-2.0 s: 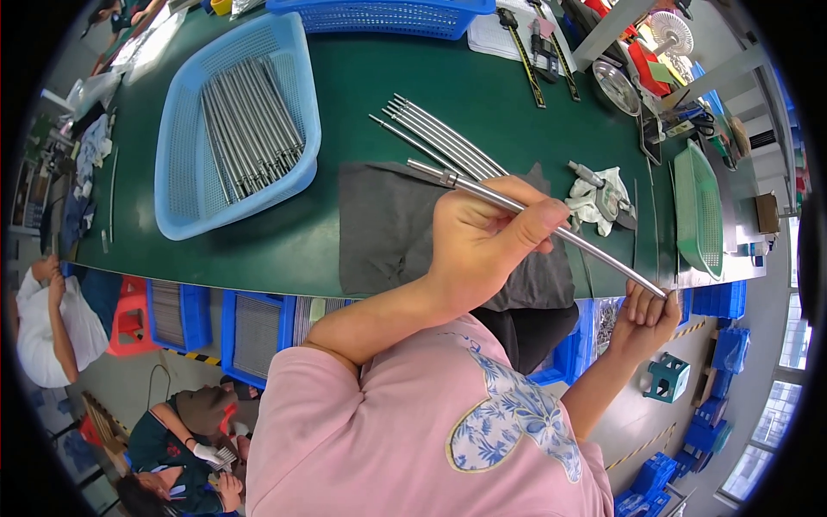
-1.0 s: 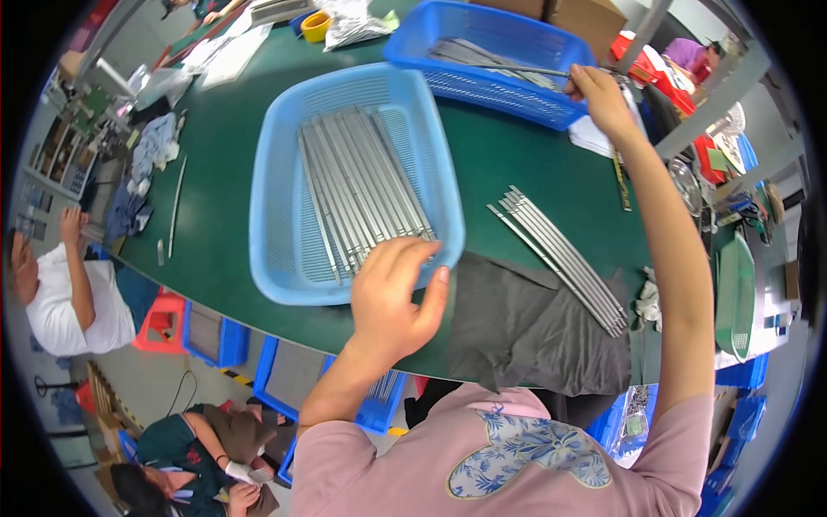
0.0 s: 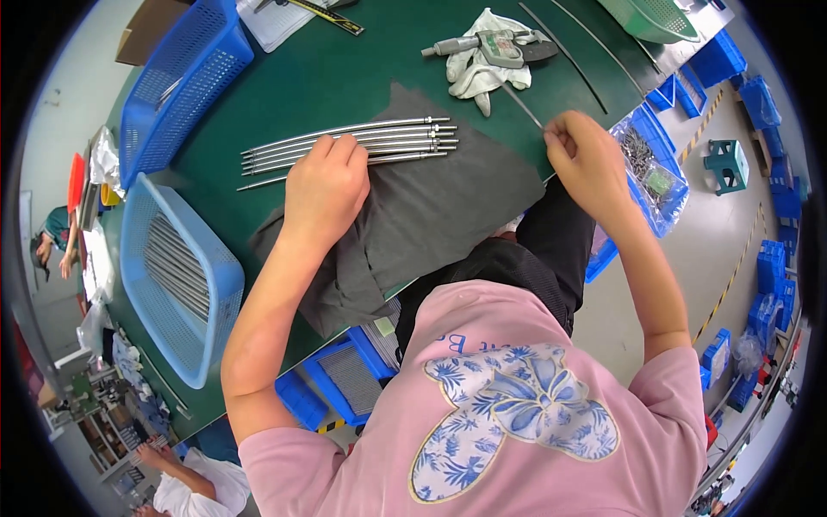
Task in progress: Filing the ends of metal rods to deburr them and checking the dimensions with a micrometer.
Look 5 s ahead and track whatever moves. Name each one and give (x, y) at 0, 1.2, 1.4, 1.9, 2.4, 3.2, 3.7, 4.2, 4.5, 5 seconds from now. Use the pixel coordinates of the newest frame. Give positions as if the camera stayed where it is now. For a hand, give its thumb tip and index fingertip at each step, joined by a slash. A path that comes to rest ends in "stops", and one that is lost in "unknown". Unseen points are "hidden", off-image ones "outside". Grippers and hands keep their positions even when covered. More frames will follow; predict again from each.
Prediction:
steel rod with collar: (349, 163) (346, 195) (351, 181) (394, 227) (409, 230) stops
small flat metal file: (530, 114) (498, 125) (517, 124) (544, 188) (516, 187) (516, 187) (517, 216) (507, 222) stops
left hand: (354, 170)/(356, 162) (390, 206)/(385, 196) (412, 196)/(404, 188) (428, 229)/(429, 214) (418, 240)/(428, 222) (467, 224)/(464, 217) (470, 214)/(475, 204) (472, 213)/(477, 204) (473, 208)/(478, 199) (474, 218)/(477, 208)
right hand: (554, 136)/(556, 135) (499, 113)/(504, 96) (506, 111)/(516, 88) (555, 203)/(550, 169) (531, 226)/(522, 194) (525, 225)/(518, 192) (527, 263)/(523, 226) (520, 269)/(514, 233) (516, 268)/(508, 232) (510, 274)/(500, 231)

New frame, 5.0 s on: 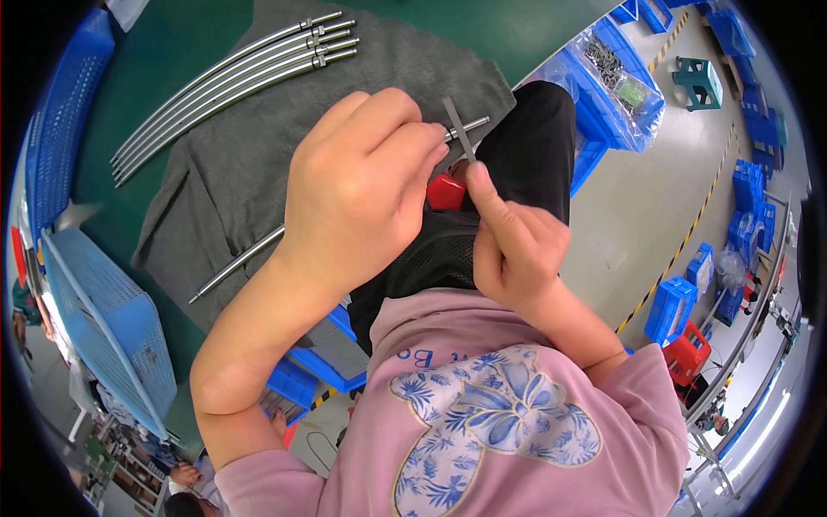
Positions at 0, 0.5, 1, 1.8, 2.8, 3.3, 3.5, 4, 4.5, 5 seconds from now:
small flat metal file: (470, 155) (474, 164) (472, 163) (465, 169) (483, 179) (470, 165) (461, 145) (457, 136) (445, 123) (503, 125)
right hand: (488, 220)/(468, 165) (494, 224)/(474, 169) (491, 221)/(474, 172) (502, 230)/(476, 182) (512, 242)/(493, 191) (493, 239)/(479, 177) (489, 219)/(467, 162) (473, 208)/(457, 153) (467, 202)/(452, 150) (505, 181)/(512, 134)

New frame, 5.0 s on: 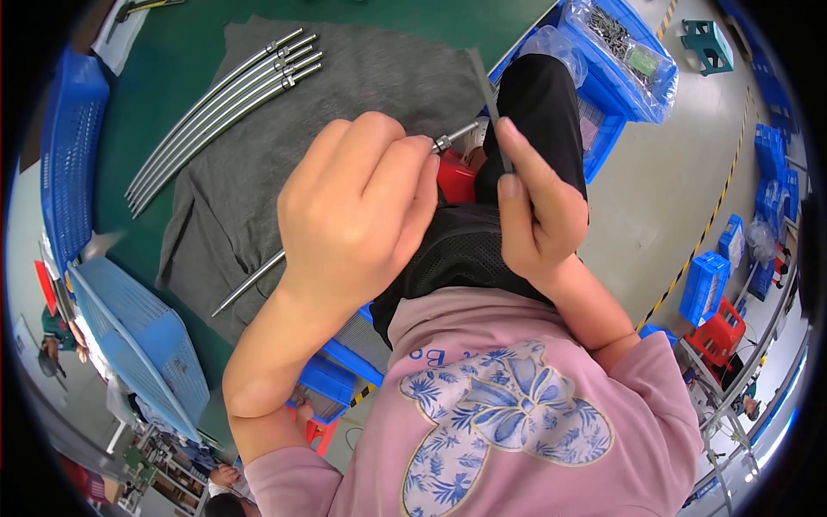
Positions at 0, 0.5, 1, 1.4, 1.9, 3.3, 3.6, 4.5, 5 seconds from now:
steel rod with collar: (336, 209) (336, 201) (341, 212) (338, 195) (363, 177) (337, 213) stops
small flat metal file: (495, 114) (446, 135) (458, 143) (462, 129) hidden (476, 135) (468, 135) (523, 156) (524, 138)
left hand: (417, 159)/(420, 148) (416, 155)/(419, 130) (422, 154)/(424, 143) (418, 143)/(424, 128) (503, 132)/(494, 125) (433, 157)/(433, 148) (422, 153)/(421, 144) (410, 162)/(410, 149) (411, 169)/(411, 157)
right hand: (507, 171)/(503, 123) (482, 197)/(462, 144) (483, 200)/(459, 149) (483, 185)/(458, 136) (527, 135)/(518, 102) (484, 169)/(465, 126) (481, 175)/(462, 136) (524, 195)/(504, 165) (519, 182)/(500, 155)

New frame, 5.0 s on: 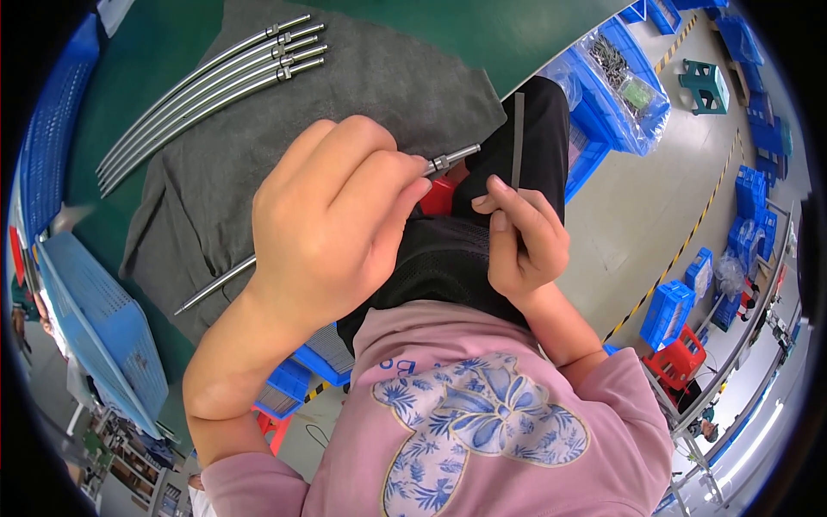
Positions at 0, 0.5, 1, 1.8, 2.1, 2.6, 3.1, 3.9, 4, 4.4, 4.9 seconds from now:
steel rod with collar: (320, 217) (316, 227) (310, 222) (308, 220) (301, 220) (304, 213) (318, 214) stops
small flat metal file: (517, 162) hidden hidden hidden outside (515, 17) (527, 78) (418, 157) (427, 157) (463, 156) (507, 157)
white work glove: hidden outside outside outside outside (525, 60) (493, 115) (489, 147) (506, 168) (544, 89) (554, 52)
left hand: (402, 180)/(406, 170) (419, 182)/(421, 172) (427, 174)/(419, 169) (444, 162)/(436, 152) (419, 164)/(413, 158) (409, 162)/(409, 156) (400, 166)/(408, 160) (400, 161)/(408, 155) (397, 164)/(404, 159) (405, 168)/(402, 153) (413, 174)/(414, 165)
right hand: (505, 204)/(492, 176) outside outside outside (538, 54)/(524, 26) (484, 18)/outside (512, 133)/(495, 107) (470, 188)/(451, 184) (496, 186)/(501, 197) outside (519, 193)/(526, 162)

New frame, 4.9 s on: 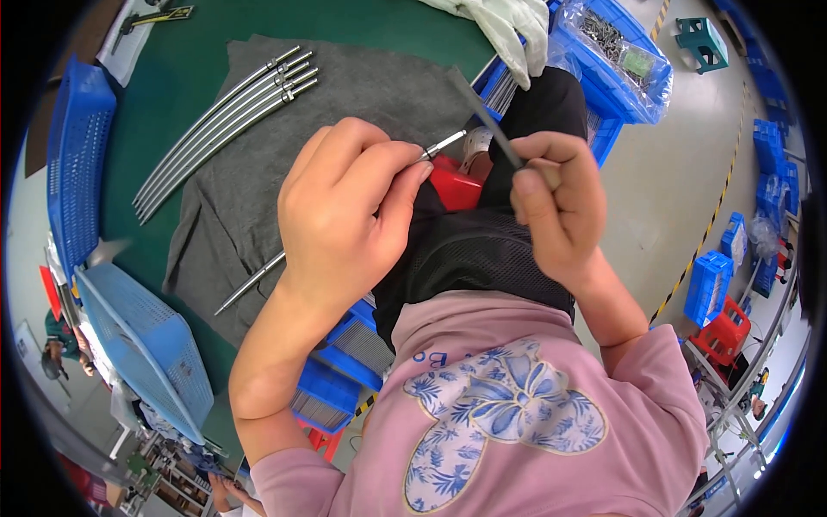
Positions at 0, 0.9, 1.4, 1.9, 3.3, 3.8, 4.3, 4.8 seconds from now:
small flat metal file: (501, 140) (458, 159) (453, 152) (452, 144) (444, 134) (444, 138) (486, 179) (486, 146)
right hand: (519, 172)/(520, 141) (470, 189)/(466, 184) (467, 184)/(460, 182) (464, 180)/(457, 181) (458, 175)/(449, 176) (456, 175)/(448, 178) (501, 211)/(476, 212) (498, 184)/(476, 188)

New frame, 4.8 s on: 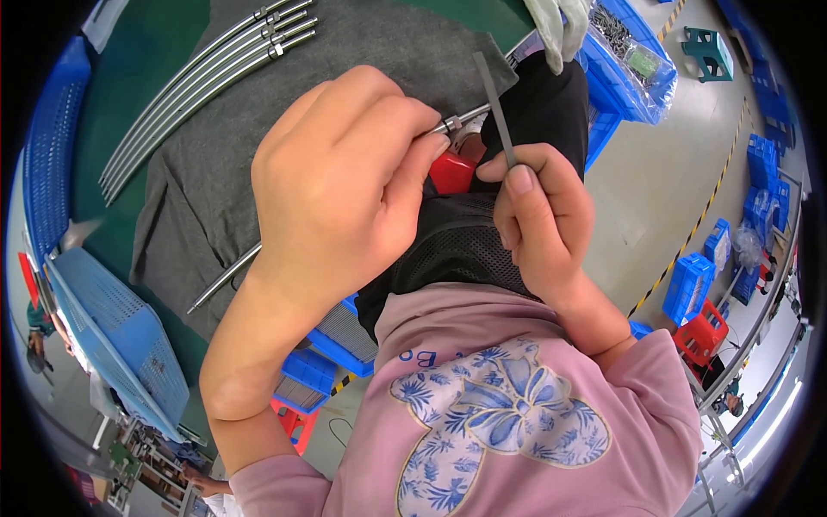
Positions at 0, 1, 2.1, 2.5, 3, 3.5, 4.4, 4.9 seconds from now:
small flat metal file: (501, 129) (487, 136) (468, 119) (478, 143) (481, 137) (478, 112) (505, 146) (510, 147)
left hand: (412, 136)/(416, 126) (422, 138)/(427, 126) (427, 135)/(425, 130) (431, 138)/(429, 135) (433, 139)/(426, 132) (434, 136)/(428, 132) (422, 133)/(419, 129) (425, 138)/(424, 133)
right hand: (511, 173)/(486, 175) (506, 197)/(492, 148) (475, 179)/(466, 126) (482, 188)/(474, 136) (483, 176)/(473, 126) (481, 167)/(471, 116) (510, 208)/(505, 152) (517, 204)/(522, 148)

